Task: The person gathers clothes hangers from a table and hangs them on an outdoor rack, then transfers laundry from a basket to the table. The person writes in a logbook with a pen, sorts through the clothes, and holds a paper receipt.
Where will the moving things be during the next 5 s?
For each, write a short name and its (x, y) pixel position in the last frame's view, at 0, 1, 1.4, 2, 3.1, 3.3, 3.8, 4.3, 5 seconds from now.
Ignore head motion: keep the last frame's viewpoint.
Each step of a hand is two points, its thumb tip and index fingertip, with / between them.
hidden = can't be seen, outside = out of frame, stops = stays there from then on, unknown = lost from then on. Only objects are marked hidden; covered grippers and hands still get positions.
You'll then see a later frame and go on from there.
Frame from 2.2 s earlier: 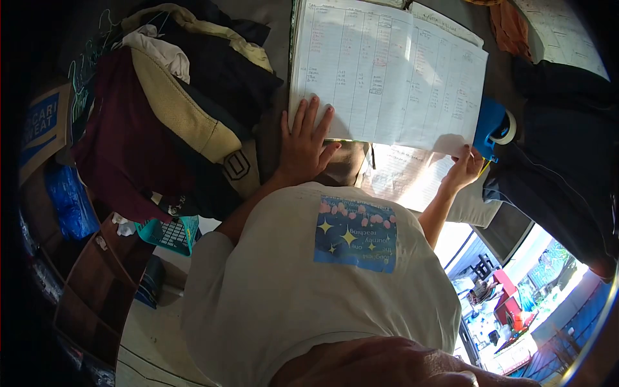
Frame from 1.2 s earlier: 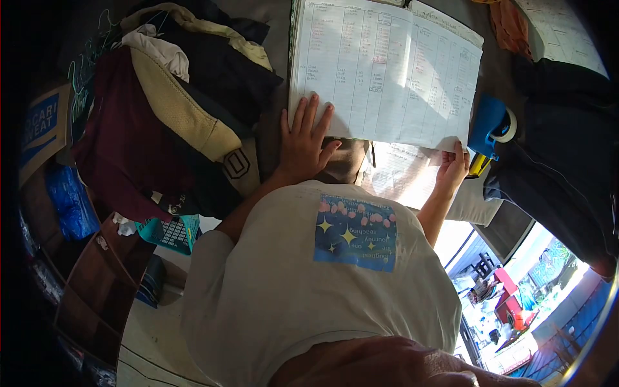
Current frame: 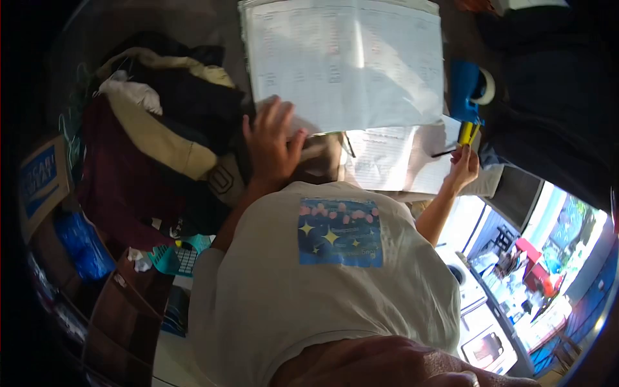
large logbook: (346, 66) (345, 64) (336, 51) (322, 43) (329, 47) (328, 46) stops
black pen: (446, 153) (459, 130) (374, 75) (294, 67) (278, 103) (277, 94) (278, 89) (288, 74) (286, 73)
left hand: (302, 130)/(289, 103) (256, 55)/(250, 56) (254, 53)/(255, 56) stops
right hand: (467, 145)/(464, 145) (449, 124)/(451, 122) (347, 65)/(356, 63) (267, 55)/(277, 53) (256, 86)/(261, 86) (257, 72)/(264, 73) (263, 66)/(269, 67) (266, 58)/(276, 58) (264, 58)/(273, 58)

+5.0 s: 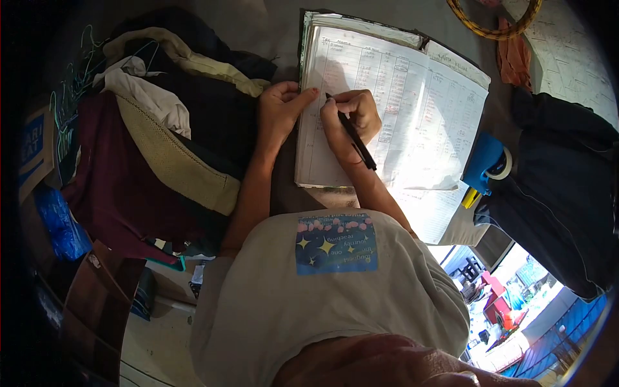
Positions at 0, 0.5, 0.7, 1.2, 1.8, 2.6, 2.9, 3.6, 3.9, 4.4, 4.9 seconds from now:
large logbook: (394, 106) (393, 106) (393, 106) (394, 105) (394, 105) (389, 105) (382, 104) (360, 59) (385, 77) (389, 67) (389, 67)
black pen: (352, 133) (351, 128) (351, 127) (352, 128) (356, 128) (434, 217) (449, 216) (435, 202) (438, 207) (430, 214) (430, 214)
left hand: (316, 90)/(311, 93) (314, 90)/(310, 92) (315, 90)/(311, 92) (315, 90)/(312, 92) (315, 89)/(312, 92) (311, 89)/(307, 93) (322, 98)/(314, 91) (298, 32)/(287, 21) (315, 127)/(317, 109) (175, 232)/(140, 237) (187, 234)/(154, 231)
right hand: (329, 103)/(342, 110) (328, 99)/(342, 105) (327, 98)/(341, 104) (326, 99)/(340, 105) (329, 100)/(341, 108) (437, 196)/(437, 201) (452, 208)/(446, 210) (431, 213)/(437, 213) (435, 221)/(441, 219) (369, 227)/(370, 225) (289, 220)/(290, 216)

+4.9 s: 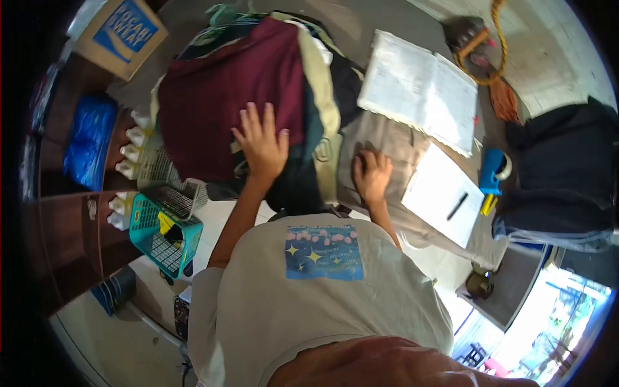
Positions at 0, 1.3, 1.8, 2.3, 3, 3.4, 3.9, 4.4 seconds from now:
dark brown plastic stool: hidden (196, 199) (231, 195) (237, 183) stops
left hand: (285, 131)/(270, 105) (193, 235)/(195, 230) (187, 232)/(190, 227) (173, 170)/(170, 157) (184, 96)/(176, 85) (162, 73)/(159, 70) (152, 77)/(155, 76) (173, 65)/(166, 65)
right hand: (362, 158)/(364, 154) (277, 153)/(323, 147) (265, 181)/(302, 171) (269, 190)/(300, 174) (243, 26)/(248, 21) (243, 26)/(247, 22) (225, 28)/(228, 23) (226, 27)/(225, 20)

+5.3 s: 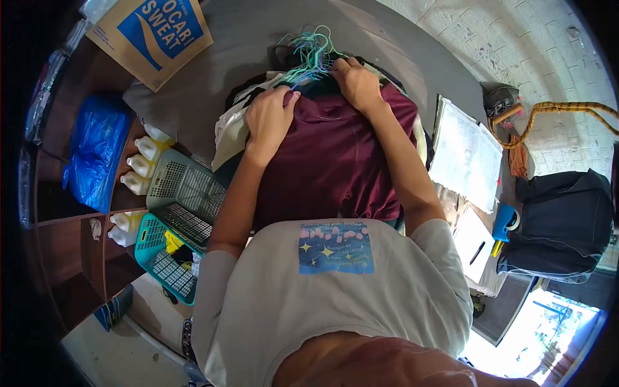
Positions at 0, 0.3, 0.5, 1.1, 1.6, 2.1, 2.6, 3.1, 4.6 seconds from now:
maroon garment: (329, 160) (343, 158) (354, 161) (356, 189) (345, 198) (113, 238) (148, 226) stops
purple hanger: (317, 72) (357, 67) (388, 82) (522, 216) (454, 223) (435, 226) hidden hidden hidden
green and cream TRACK 7 sweater: (232, 150) (232, 150) (232, 150) (232, 150) (232, 150) (232, 150) (299, 182) (306, 177) (330, 196)
green hanger: hidden hidden (313, 64) (313, 64) (313, 64) (313, 64) (313, 64) (332, 63) (483, 201)
left hand: (298, 95)/(288, 92) (334, 83)/(327, 79) (355, 100)/(355, 90) (303, 117)/(306, 119) (304, 197)/(300, 176) (88, 206)/(90, 196) (157, 191)/(138, 186) (233, 128)/(230, 112) (329, 222)/(331, 198)
right hand: (336, 72)/(341, 68) (374, 71)/(379, 72) (390, 89)/(390, 90) (532, 208)/(523, 206) (471, 227)/(461, 230) (460, 201)/(468, 202) (372, 94)/(377, 88) (328, 77)/(331, 68) (557, 214)/(549, 218)

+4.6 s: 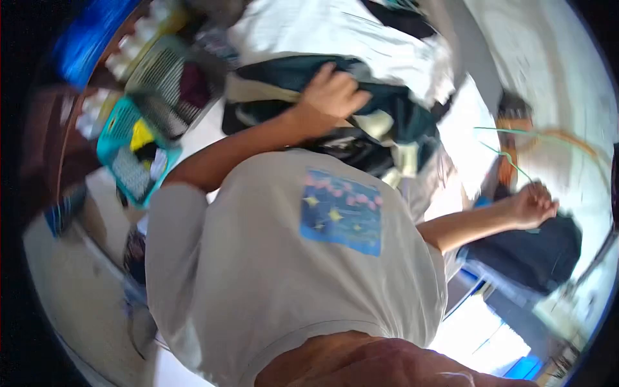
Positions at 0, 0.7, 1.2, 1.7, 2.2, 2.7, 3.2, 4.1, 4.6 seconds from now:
green and cream TRACK 7 sweater: (334, 111) (149, 78) (93, 108) (150, 97) (183, 94) stops
green hanger: (505, 157) (434, 170) (440, 158) (440, 158) hidden hidden hidden hidden hidden
yellow bag: (142, 134) (142, 134) (142, 134) (142, 134) (142, 134) (142, 134) (142, 134) (143, 142) (117, 170)
paper receipt: (159, 163) (159, 163) (159, 163) (159, 163) (159, 163) (159, 163) (159, 163) (154, 165) (121, 163)
right hand: (554, 206)/(548, 205) (452, 175)/(456, 185) (465, 183)/(468, 184) unknown

